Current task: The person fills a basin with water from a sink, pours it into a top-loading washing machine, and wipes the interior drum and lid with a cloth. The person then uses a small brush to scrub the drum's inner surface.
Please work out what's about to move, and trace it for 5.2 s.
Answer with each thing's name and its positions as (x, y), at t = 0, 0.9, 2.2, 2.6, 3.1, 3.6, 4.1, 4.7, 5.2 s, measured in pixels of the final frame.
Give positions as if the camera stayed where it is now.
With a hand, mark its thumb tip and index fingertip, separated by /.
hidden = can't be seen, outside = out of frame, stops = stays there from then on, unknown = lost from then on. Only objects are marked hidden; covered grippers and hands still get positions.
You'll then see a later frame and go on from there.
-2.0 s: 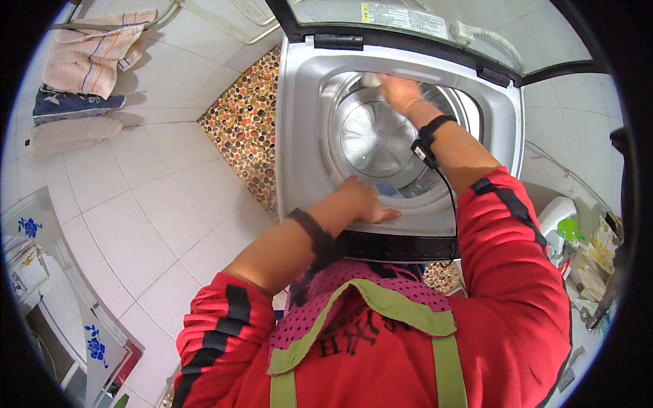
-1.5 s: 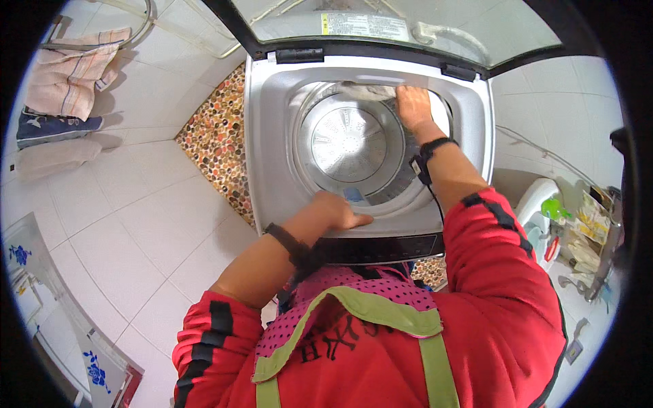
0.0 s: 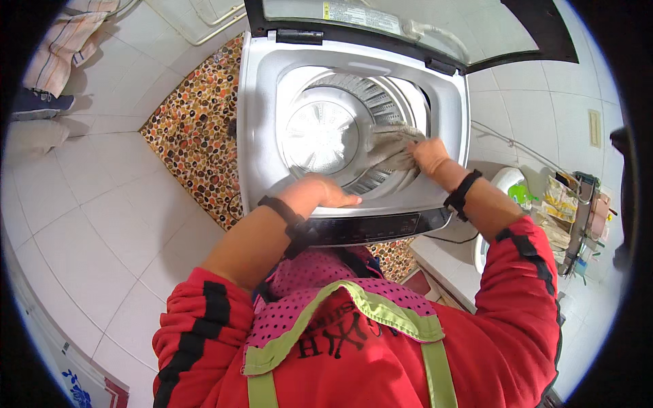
grey-white cleaning cloth: (393, 148) (392, 152) (390, 139) (389, 150) (440, 107) (412, 126) (408, 115) (402, 146) (407, 128)
left hand: (362, 202)/(334, 196) (305, 154)/(297, 149) (280, 139)/(275, 133) (282, 143)/(275, 135) (278, 141)/(274, 135) (278, 141)/(276, 134) (281, 138)/(280, 134) (282, 141)/(277, 132) (279, 141)/(273, 128)
right hand: (418, 150)/(416, 148) (412, 169)/(415, 158) (405, 174)/(414, 156) (410, 174)/(408, 168) (484, 104)/(468, 92) (424, 169)/(420, 164) (428, 162)/(426, 155) (417, 169)/(415, 164) (430, 154)/(435, 146)

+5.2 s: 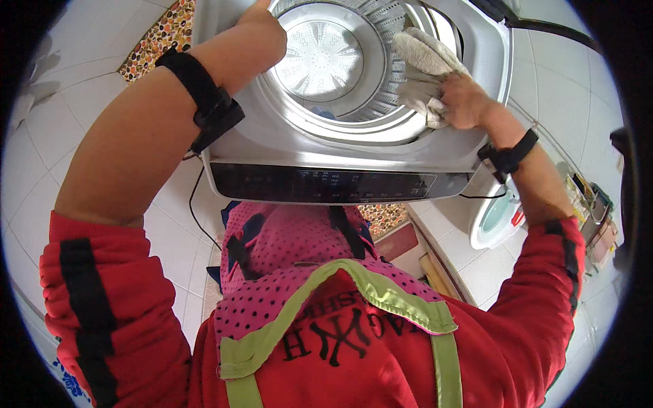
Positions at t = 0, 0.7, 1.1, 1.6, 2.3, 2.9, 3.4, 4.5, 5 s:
grey-white cleaning cloth: (423, 71) (419, 86) (356, 125) (392, 101) (427, 86) (385, 111) (409, 83) (402, 102) (370, 78)
left hand: (255, 71)/(249, 55) (259, 74)/(254, 50) (271, 73)/(271, 43) (264, 69)/(282, 30) (270, 31)/(278, 21) (278, 30)/(285, 19) (283, 28)/(287, 16) (291, 28)/(290, 15) (293, 27)/(289, 14)
right hand: (449, 109)/(455, 100) (432, 100)/(432, 97) (363, 132)/(364, 127) (398, 106)/(396, 107) (432, 94)/(430, 93) (407, 132)/(416, 130) (424, 115)/(437, 118) (411, 120)/(426, 129) (387, 62)/(379, 83)

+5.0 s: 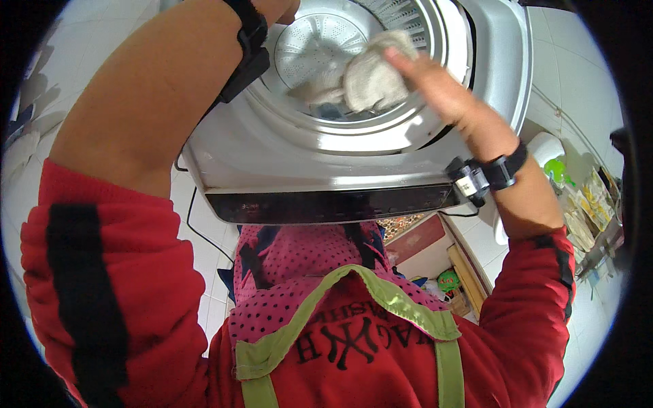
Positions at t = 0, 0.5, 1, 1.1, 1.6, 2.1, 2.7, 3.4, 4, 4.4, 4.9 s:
grey-white cleaning cloth: (369, 76) (510, 118) (472, 95) (443, 78) (405, 26) (400, 24) (403, 31) (420, 49) (402, 51) (413, 47) (406, 48)
left hand: (282, 27)/(277, 13) (288, 25)/(285, 12) (333, 136)/(340, 125) (325, 135)/(330, 122) (333, 114)/(349, 112) (393, 134)/(403, 133) (396, 133)/(414, 144) (396, 125)/(418, 140) (377, 136)/(393, 148) (374, 139)/(400, 147) (382, 144)/(392, 145)
right hand: (384, 57)/(382, 79) (561, 166)/(560, 145) (517, 114)/(507, 102) (476, 69)/(479, 46) (420, 30)/(415, 12) (422, 11)/outside (421, 21)/(410, 11) (449, 116)/(434, 77) (439, 112)/(424, 75) (437, 115)/(423, 74) (436, 116)/(423, 75)

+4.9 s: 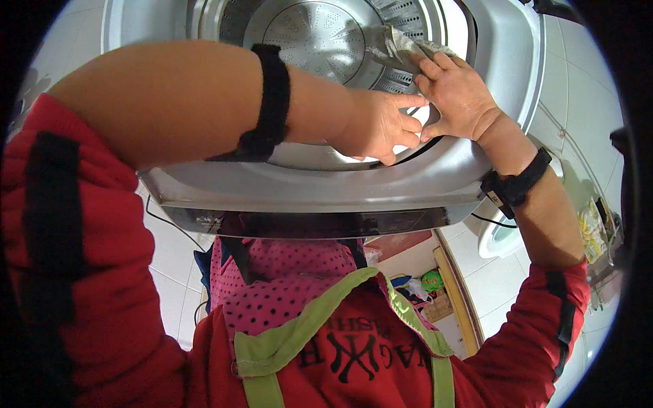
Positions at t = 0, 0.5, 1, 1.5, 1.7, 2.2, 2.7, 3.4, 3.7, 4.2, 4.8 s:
left hand: (367, 153)/(378, 155) (338, 142)/(348, 162) (365, 127)/(386, 154) (381, 143)/(386, 152) (381, 144)/(382, 151) (379, 133)/(402, 147) (404, 145)/(408, 144) (414, 144)/(414, 144) (421, 134)/(417, 131) (396, 138)/(404, 130) (396, 157)/(391, 117)

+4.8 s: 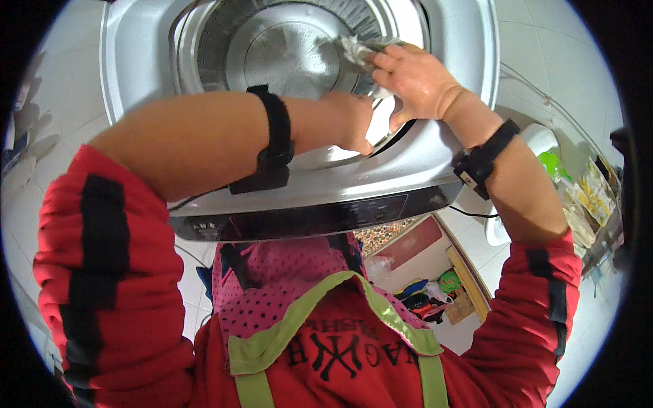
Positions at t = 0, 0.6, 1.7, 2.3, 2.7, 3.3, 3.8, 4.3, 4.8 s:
grey-white cleaning cloth: (362, 53) (352, 47) (350, 46) hidden hidden hidden hidden (372, 62) (356, 62)
left hand: (366, 154)/(358, 117) (319, 146)/(327, 111) (329, 145)/(317, 111) (311, 136)/(306, 102) (184, 19)/outside (202, 364)/(172, 342) (224, 389)/(209, 385) outside unknown
right hand: (398, 117)/(379, 77) (373, 119)/(357, 79) (377, 97)/(368, 77) (369, 102)/(354, 75) (372, 99)/(356, 73) (407, 83)/(371, 48) (413, 63)/(386, 38) (407, 73)/(377, 46) (401, 97)/(371, 57)

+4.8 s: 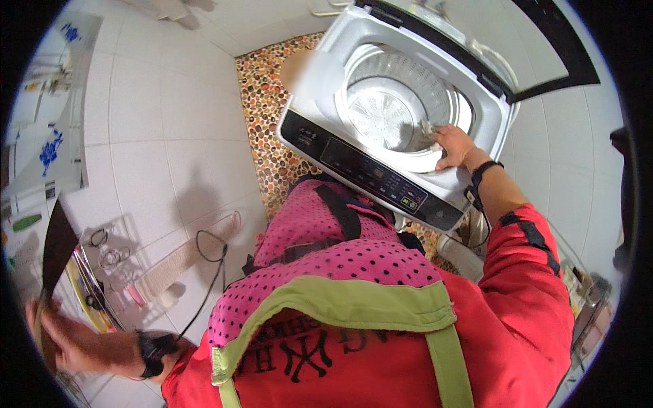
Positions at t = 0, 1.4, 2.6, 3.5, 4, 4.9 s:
metal scraper with wooden handle: hidden (410, 154) (408, 151) (405, 154) (403, 151) (194, 69)

